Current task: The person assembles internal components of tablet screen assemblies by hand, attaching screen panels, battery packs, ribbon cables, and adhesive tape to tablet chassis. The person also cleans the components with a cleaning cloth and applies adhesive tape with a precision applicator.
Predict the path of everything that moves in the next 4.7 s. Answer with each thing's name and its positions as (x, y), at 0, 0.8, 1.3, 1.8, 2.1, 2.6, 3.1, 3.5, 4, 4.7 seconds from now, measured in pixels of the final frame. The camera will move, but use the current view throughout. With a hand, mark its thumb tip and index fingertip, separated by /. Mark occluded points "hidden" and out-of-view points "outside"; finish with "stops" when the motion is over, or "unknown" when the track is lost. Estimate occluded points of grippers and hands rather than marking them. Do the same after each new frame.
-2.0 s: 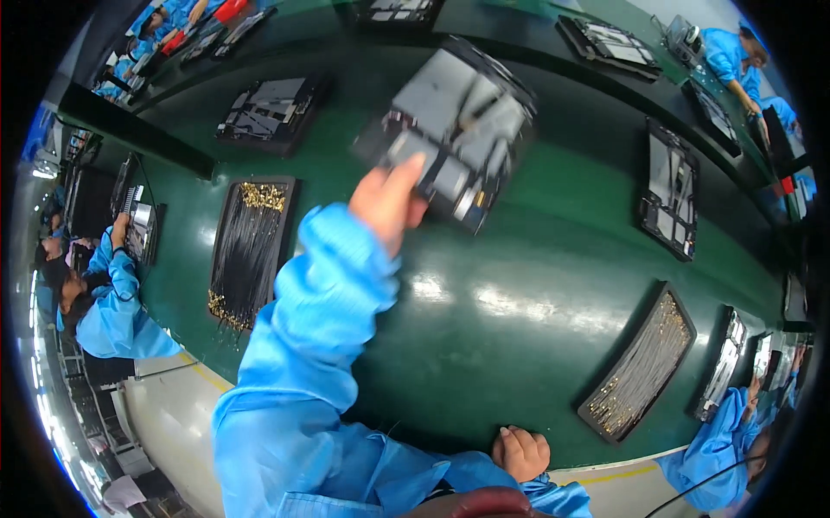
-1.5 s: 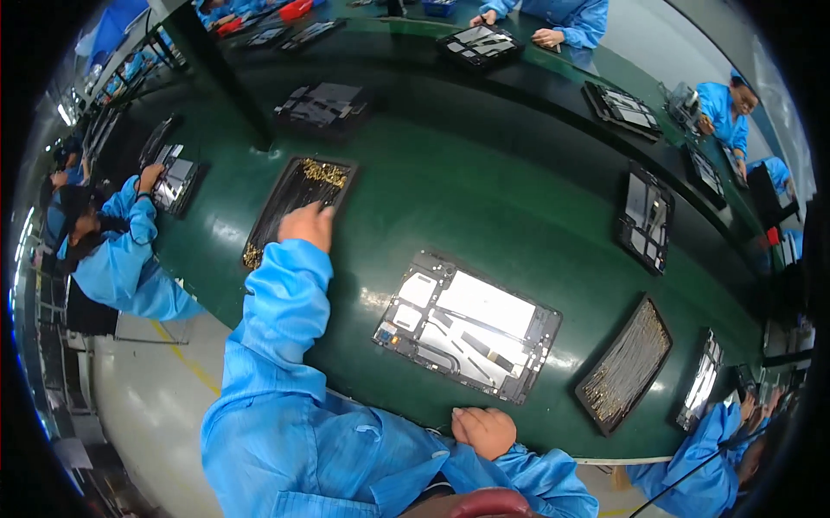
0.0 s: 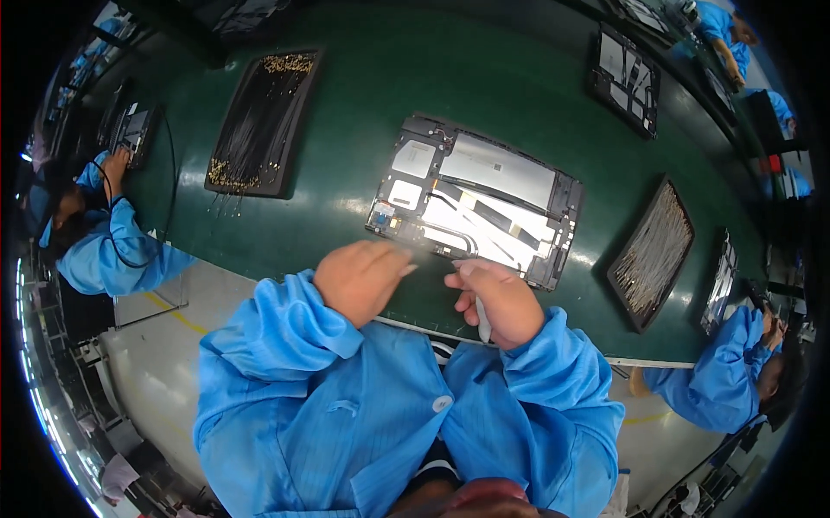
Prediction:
white tape-wrapped pressing tool: (482, 317) (491, 259) (462, 244) (459, 243) (434, 239) (458, 229) (458, 228) (463, 240) hidden hidden
thin black coaxial cable: (431, 263) (368, 236) (331, 220) (330, 220) (333, 222) (352, 234) (384, 258) (409, 255) (435, 220) (475, 166)
left hand: (399, 270)/(404, 255) (413, 249)/(420, 237) (409, 253)/(420, 240) (405, 251)/(419, 240) (404, 252)/(418, 237) (369, 246)/(384, 271) (378, 275)/(380, 257) (393, 277)/(396, 265) (389, 264)/(395, 255) (351, 234)/(384, 243)
right hand: (468, 268)/(451, 267) (514, 213)/(503, 197) (487, 225)/(483, 210) (483, 227)/(469, 222) (450, 230)/(447, 226) (479, 193)/(468, 192) (480, 194)/(471, 189) (466, 192)/(458, 181) (422, 197)/(423, 202) (633, 280)/(638, 282)

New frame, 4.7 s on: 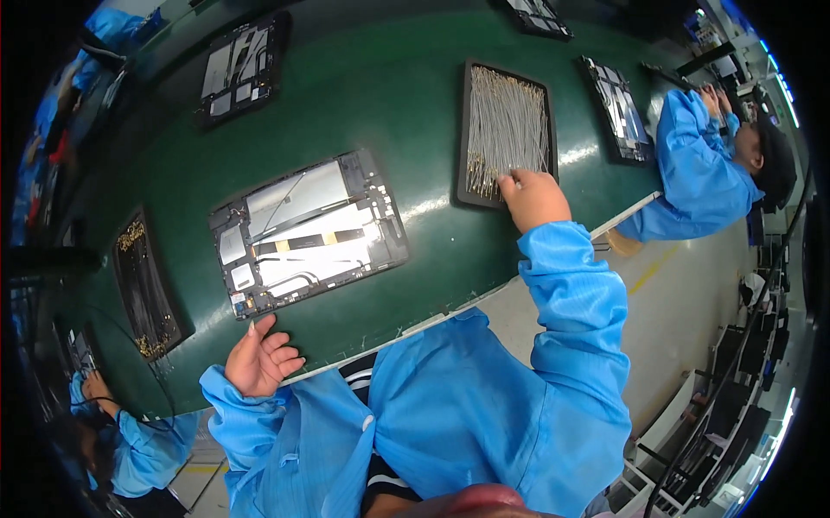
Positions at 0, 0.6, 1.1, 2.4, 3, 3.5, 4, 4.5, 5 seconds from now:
open tablet chassis: (309, 236) (309, 236) (309, 236) (309, 236) (309, 236) (305, 232) (289, 202) (239, 90) (239, 90)
open tablet chassis: (241, 67) (241, 67) (241, 67) (241, 67) (241, 67) (241, 67) (241, 67) (125, 142) (127, 172)
white tape-wrapped pressing tool: hidden (524, 256) (404, 303) (368, 260) (399, 265) (419, 269) (413, 261) (404, 257) (399, 256)
thin gray coaxial cable: hidden (516, 188) (359, 279) (345, 276) hidden hidden hidden hidden hidden
left hand: (247, 328)/(272, 316) (310, 346)/(300, 319) (348, 304)/(342, 292) (337, 289)/(337, 276) (325, 299)/(326, 285) (229, 280)/(224, 272) (199, 207)/(206, 203) (140, 169)/(143, 178) (107, 189)/(119, 195)
right hand: (505, 177)/(517, 173) (515, 199)/(508, 205) (368, 268)/(370, 279) (386, 238)/(378, 215) (323, 285)/(331, 276) (427, 228)/(422, 229) (420, 220)/(412, 219) (415, 224)/(411, 213) (419, 232)/(414, 213)

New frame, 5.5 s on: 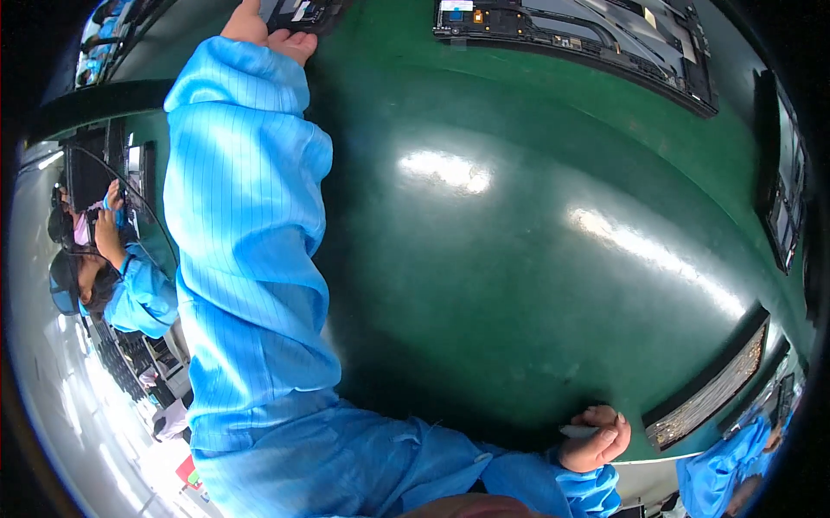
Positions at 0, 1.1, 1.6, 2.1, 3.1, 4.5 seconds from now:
open tablet chassis: (305, 12) (568, 349) stops
white tape-wrapped pressing tool: (578, 431) (456, 446) (460, 432) (482, 433) (539, 430) (544, 391)
thin black coaxial cable: hidden hidden (220, 182) (446, 455) (377, 421) (396, 378)
left hand: (239, 9)/(258, 22) (241, 193)/(231, 179) (215, 192)/(215, 182) (406, 409)/(412, 425) (476, 389)/(489, 389) (381, 344)/(385, 331)
right hand: (605, 438)/(621, 414) (434, 444)/(440, 430) (437, 432)/(445, 415) (486, 434)/(489, 395) (577, 434)/(589, 400) (605, 401)/(589, 337)

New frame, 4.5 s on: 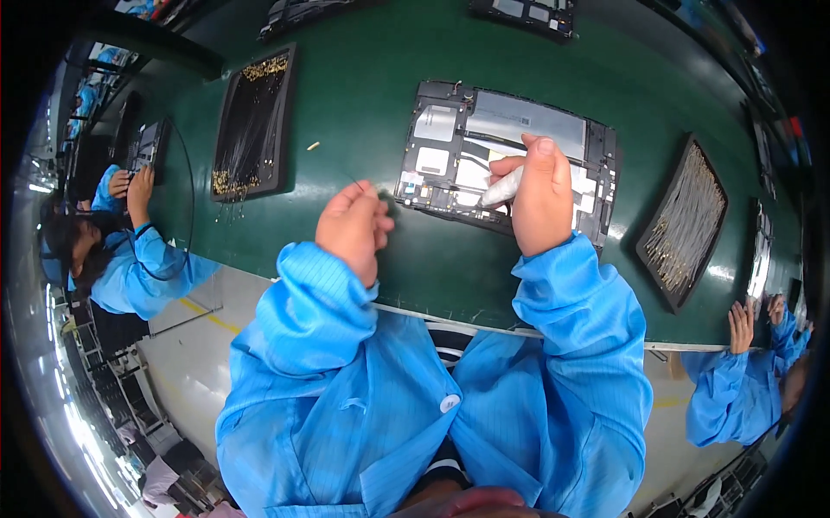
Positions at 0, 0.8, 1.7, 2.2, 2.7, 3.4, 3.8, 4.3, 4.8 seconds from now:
white tape-wrapped pressing tool: (503, 188) hidden hidden (545, 314) (581, 249) (576, 234) stops
thin black coaxial cable: (376, 194) (450, 221) (454, 166) (455, 136) stops
thin gray coaxial cable: hidden hidden (670, 273) (506, 273) (533, 195) (543, 161) (533, 150) (540, 157) (534, 154)
left hand: (364, 185)/(367, 186) (427, 229)/(432, 226) (444, 267)/(449, 240) (500, 305)/(524, 288) (518, 227)/(527, 218) (519, 233)/(528, 222) (507, 234)/(523, 223) (518, 232)/(528, 221) (517, 231)/(526, 220)
right hand: (541, 141)/(519, 139) (440, 176)/(445, 175) (658, 286)/(656, 284) (519, 318)/(513, 316) (625, 220)/(610, 207) (606, 231)/(608, 216) (545, 202)/(552, 201) (598, 229)/(597, 216) (601, 228)/(599, 218)

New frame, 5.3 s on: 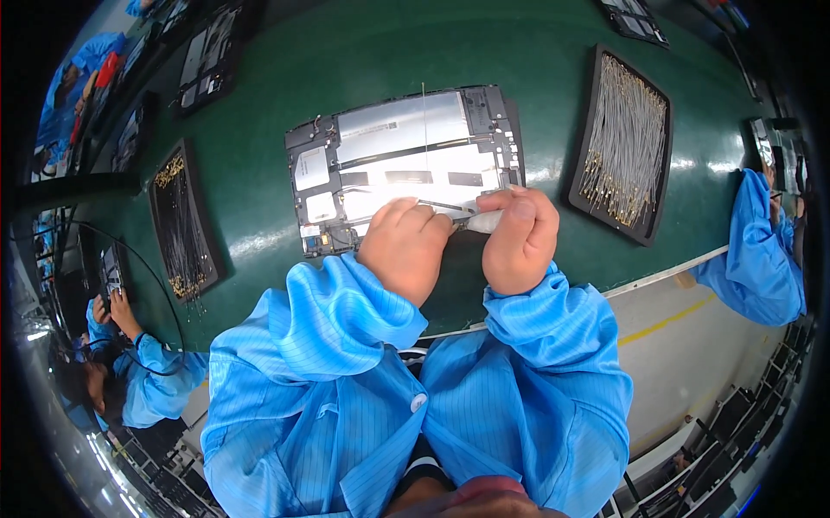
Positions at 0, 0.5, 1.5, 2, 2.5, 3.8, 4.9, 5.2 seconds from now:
open tablet chassis: (403, 168) (398, 169) (168, 69) stops
open tablet chassis: (207, 58) (207, 58) (167, 104) (168, 72) (355, 196) stops
white tape-wrapped pressing tool: (485, 221) (473, 176) (451, 108) (377, 243) (374, 318) (391, 347) (340, 262) (333, 267)
thin black coaxial cable: hidden hidden hidden hidden (178, 208) (314, 311) (259, 318) (261, 319)
left hand: (438, 236)/(443, 221) (349, 218)/(337, 193) (163, 104)/(171, 112) (138, 147)/(153, 126) (183, 211)/(180, 217) (324, 306)/(310, 292) (329, 281)/(323, 270) (330, 282)/(323, 270)
right hand: (506, 206)/(504, 196) (518, 182)/(521, 168) (431, 45)/(451, 58) (351, 246)/(360, 233) (354, 326)/(350, 306) (337, 288)/(343, 295) (351, 243)/(349, 215) (340, 252)/(334, 231)

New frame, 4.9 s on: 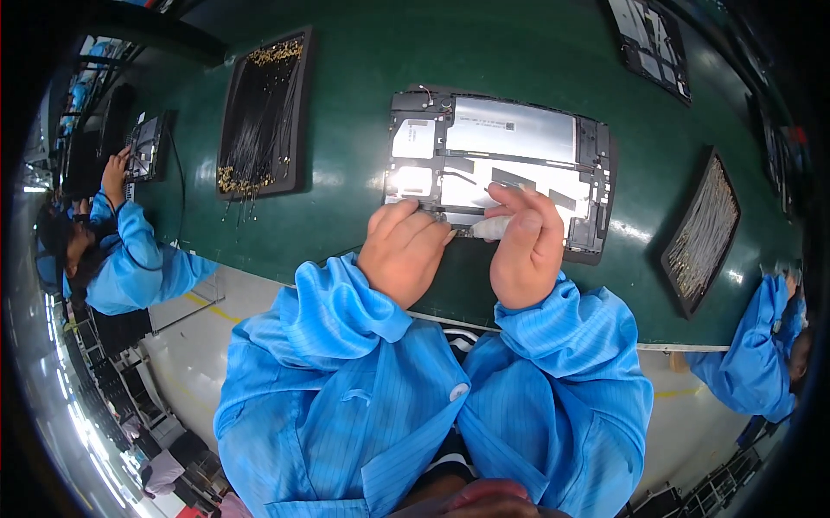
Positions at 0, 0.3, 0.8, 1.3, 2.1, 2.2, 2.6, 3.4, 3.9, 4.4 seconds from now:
white tape-wrapped pressing tool: (492, 228) (483, 230) (485, 220) (486, 211) (608, 262) (619, 268) (656, 287) hidden hidden (559, 347)
thin black coaxial cable: (353, 249) (352, 251) (353, 256) (377, 231) (435, 241) (434, 241) (466, 135) stops
thin gray coaxial cable: hidden hidden hidden hidden hidden hidden hidden hidden (678, 249) (522, 339)
left hand: (439, 241)/(445, 227) (439, 242)/(445, 227) (430, 246)/(439, 227) (363, 212)/(372, 212) (416, 251)/(424, 242) (409, 247)/(419, 241) (373, 207)/(407, 232) (375, 212)/(405, 228) (376, 212)/(408, 227) (502, 344)/(525, 319)
right hand: (517, 216)/(516, 189) (505, 219)/(496, 196) (456, 220)/(461, 209) (504, 180)/(510, 155) (436, 198)/(438, 174) (425, 202)/(427, 185) (683, 237)/(665, 234) (655, 269)/(659, 268) (658, 258)/(655, 266) (539, 353)/(538, 349)

